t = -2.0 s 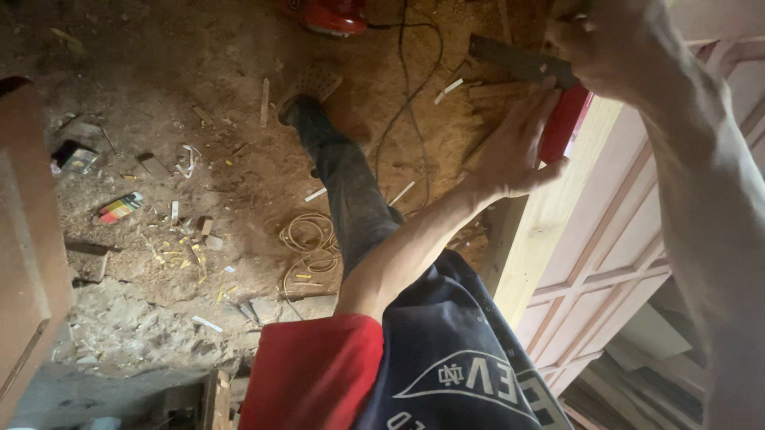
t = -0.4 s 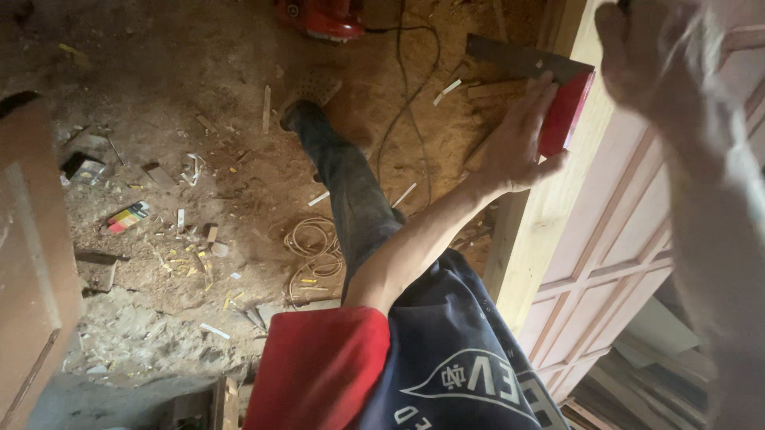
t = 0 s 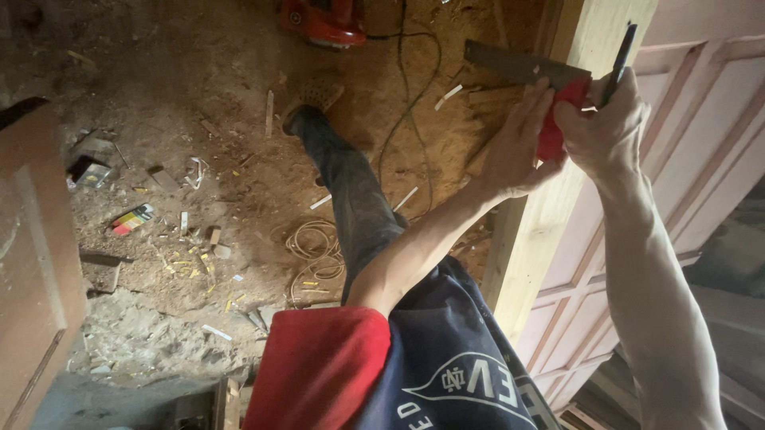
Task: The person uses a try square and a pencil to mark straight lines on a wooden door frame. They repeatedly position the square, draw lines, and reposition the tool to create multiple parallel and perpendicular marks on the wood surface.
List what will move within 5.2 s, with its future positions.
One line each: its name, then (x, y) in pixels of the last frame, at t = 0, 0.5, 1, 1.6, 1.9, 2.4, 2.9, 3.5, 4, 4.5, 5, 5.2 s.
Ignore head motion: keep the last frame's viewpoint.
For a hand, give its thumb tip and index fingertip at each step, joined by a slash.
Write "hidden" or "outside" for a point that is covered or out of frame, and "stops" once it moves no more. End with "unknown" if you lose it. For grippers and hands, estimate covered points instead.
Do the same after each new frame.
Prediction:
red-handled metal try square: (556, 75) (557, 72) (551, 70) (542, 68) (557, 74) (560, 67) (580, 14) stops
black pencil: (619, 62) (615, 62) hidden hidden hidden (623, 33) outside outside outside (580, 25) hidden hidden
left hand: (563, 153)/(545, 90) (562, 147)/(546, 88) (569, 151)/(547, 85) (570, 149)/(547, 83) (570, 152)/(548, 85) (580, 129)/(557, 65) (590, 110)/(559, 34) (599, 104)/(564, 29) (597, 112)/(561, 29) (593, 114)/(562, 29) (588, 104)/(560, 34) (591, 100)/(563, 29)
right hand: (576, 101)/(597, 104) (580, 96)/(597, 100) (551, 5)/(553, 24) (585, 61)/(577, 48) (622, 7)/(632, 12) (582, 94)/(607, 80) (616, 44)/(631, 22) (607, 35)/(622, 24) (602, 51)/(613, 44) (607, 59)/(610, 62) outside outside

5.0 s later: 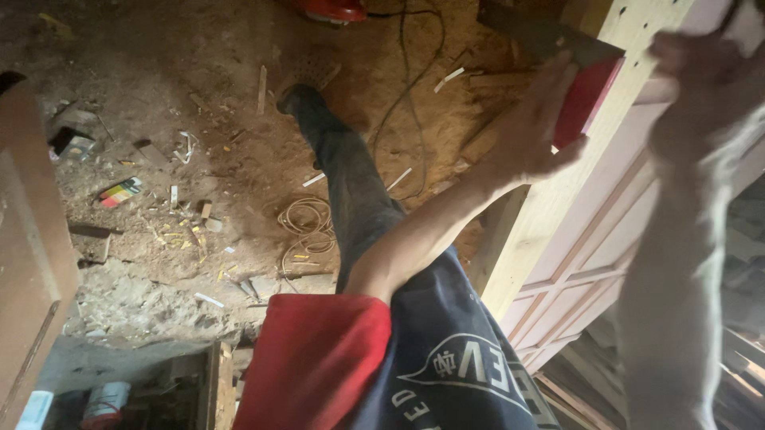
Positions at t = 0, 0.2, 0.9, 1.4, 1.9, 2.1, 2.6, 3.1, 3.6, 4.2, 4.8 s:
red-handled metal try square: (583, 51) (585, 50) (572, 51) (584, 55) (583, 48) (591, 36) (596, 24) stops
black pencil: hidden hidden hidden hidden (653, 47) (659, 32) (665, 21) (663, 12) (660, 11) (658, 11) hidden
left hand: (585, 138)/(566, 67) (588, 137)/(570, 64) (590, 140)/(567, 64) (589, 141)/(570, 66) (592, 134)/(568, 65) (598, 127)/(573, 58) (597, 119)/(577, 47) (592, 115)/(578, 44) (595, 119)/(578, 42) (597, 119)/(578, 43) (601, 114)/(582, 38)
right hand: (673, 46)/(681, 45) (664, 18)/(666, 20) outside/(611, 9) (638, 3)/(668, 14) (598, 95)/(622, 90) (610, 81)/(628, 77) (615, 75)/(634, 67) (619, 72)/(632, 67) (625, 74)/(634, 72) (625, 73)/(635, 72) outside

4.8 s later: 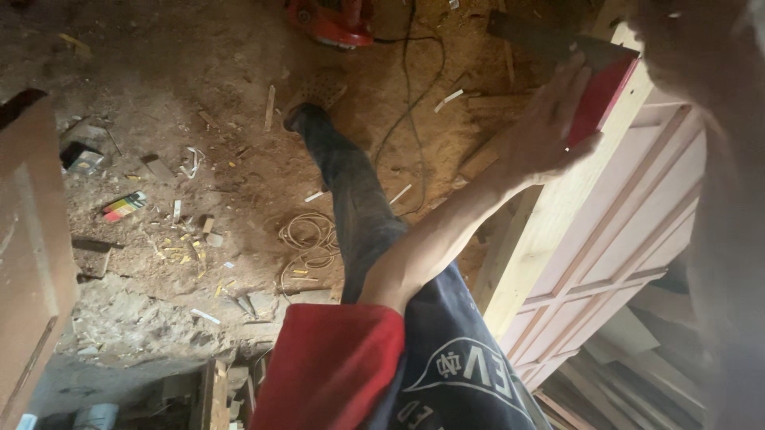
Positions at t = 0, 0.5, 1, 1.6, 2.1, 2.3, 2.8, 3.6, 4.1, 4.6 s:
red-handled metal try square: (595, 54) (590, 54) (514, 105) (335, 109) (465, 243) (476, 268) (500, 301) (608, 100) (641, 69) (655, 65)
black pencil: hidden hidden (701, 141) (580, 262) (549, 315) (541, 319) (531, 347) (668, 258) (719, 173) (704, 141)
left hand: (602, 135)/(583, 67) (600, 137)/(580, 70) (499, 145)/(507, 104) (346, 131)/(335, 125) (460, 267)/(449, 253) (467, 288)/(457, 275) (476, 323)/(472, 308) (562, 127)/(546, 116) (592, 93)/(575, 95) (610, 88)/(589, 91)
right hand: (624, 17)/(623, 21) (627, 32)/(627, 30) (643, 147)/(638, 146) (568, 257)/(568, 249) (550, 314)/(552, 307) (546, 312)/(546, 308) (533, 343)/(532, 341) (681, 251)/(660, 245) (733, 160)/(708, 161) (710, 129)/(695, 126)

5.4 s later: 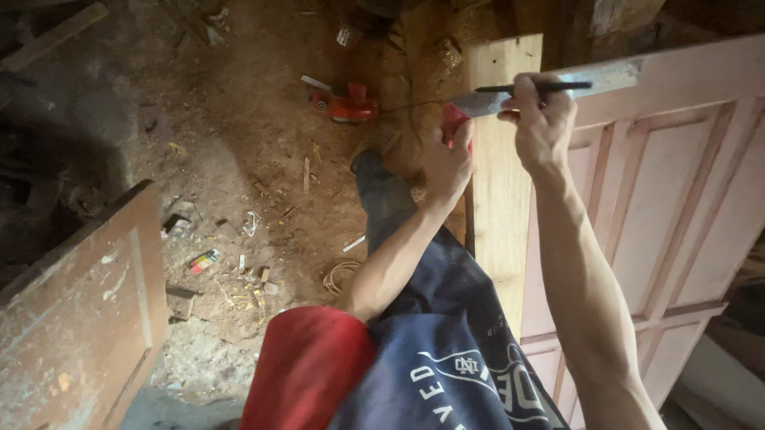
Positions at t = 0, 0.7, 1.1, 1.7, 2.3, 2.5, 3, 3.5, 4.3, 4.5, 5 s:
red-handled metal try square: (497, 102) (490, 102) (501, 120) (501, 120) (499, 120) (490, 119) (473, 145) (503, 161) stops
black pencil: (534, 87) (512, 84) (586, 142) (541, 124) (533, 115) (529, 102) (605, 196) (573, 221) (541, 173) (536, 173) (543, 160)
left hand: (468, 127)/(462, 134) (468, 131)/(463, 138) (468, 144)/(464, 147) (468, 142)/(467, 148) (469, 144)/(464, 153) (464, 141)/(459, 151) (437, 174)/(434, 169) (470, 183)/(464, 184) (471, 186)/(465, 186) (470, 185)/(462, 187) (471, 184)/(461, 193)
right hand: (525, 81)/(516, 83) (504, 87)/(496, 88) (581, 131)/(575, 137) (533, 114)/(526, 124) (521, 108)/(510, 116) (508, 105)/(499, 115) (601, 186)/(590, 194) (573, 212)/(567, 216) (536, 162)/(530, 168) (530, 162)/(525, 169) (537, 148)/(530, 155)

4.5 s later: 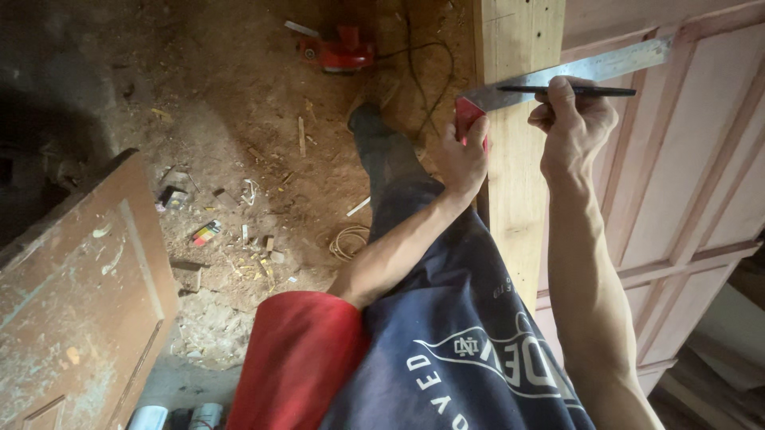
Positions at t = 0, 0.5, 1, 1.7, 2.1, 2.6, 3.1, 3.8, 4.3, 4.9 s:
red-handled metal try square: (521, 86) (524, 87) (524, 82) (522, 81) (515, 83) (526, 75) (581, 184) (498, 369) (473, 351) (525, 309)
black pencil: (567, 91) (575, 73) (574, 64) (589, 86) (558, 79) (512, 94) (611, 196) (467, 381) (447, 364) (484, 313)
left hand: (484, 117)/(474, 122) (485, 116)/(473, 130) (487, 112)/(476, 116) (485, 111)/(478, 121) (483, 113)/(476, 117) (480, 111)/(465, 110) (533, 192)/(526, 176) (498, 340)/(509, 337) (490, 315)/(503, 316) (477, 293)/(512, 314)
right hand: (559, 77)/(552, 87) (568, 58)/(558, 69) (559, 58)/(554, 56) (580, 72)/(575, 76) (548, 70)/(542, 74) (512, 86)/(509, 84) (593, 194)/(574, 193) (478, 376)/(478, 374) (454, 353)/(454, 352) (498, 310)/(493, 305)

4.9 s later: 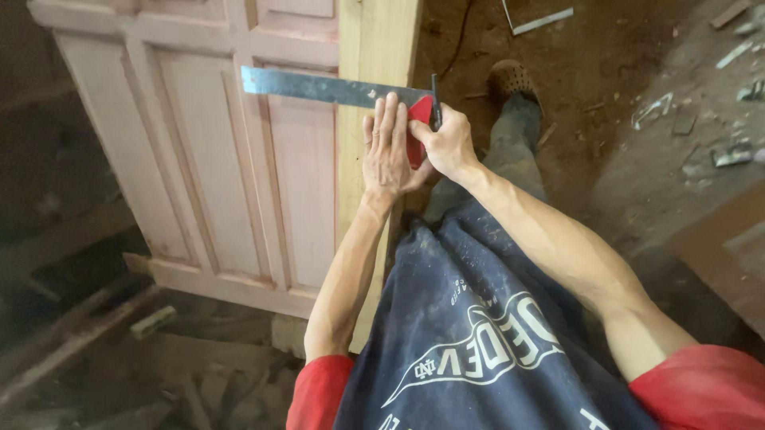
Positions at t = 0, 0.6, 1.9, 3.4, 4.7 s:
red-handled metal try square: (377, 96) (372, 92) (366, 90) (366, 92) (359, 84)
black pencil: (435, 107) (496, 80) (458, 59) (447, 63) (394, 67)
right hand: (414, 121)/(419, 117) (487, 66)/(473, 76) (451, 63)/(447, 58) (427, 68)/(424, 67) (388, 71)/(387, 66)

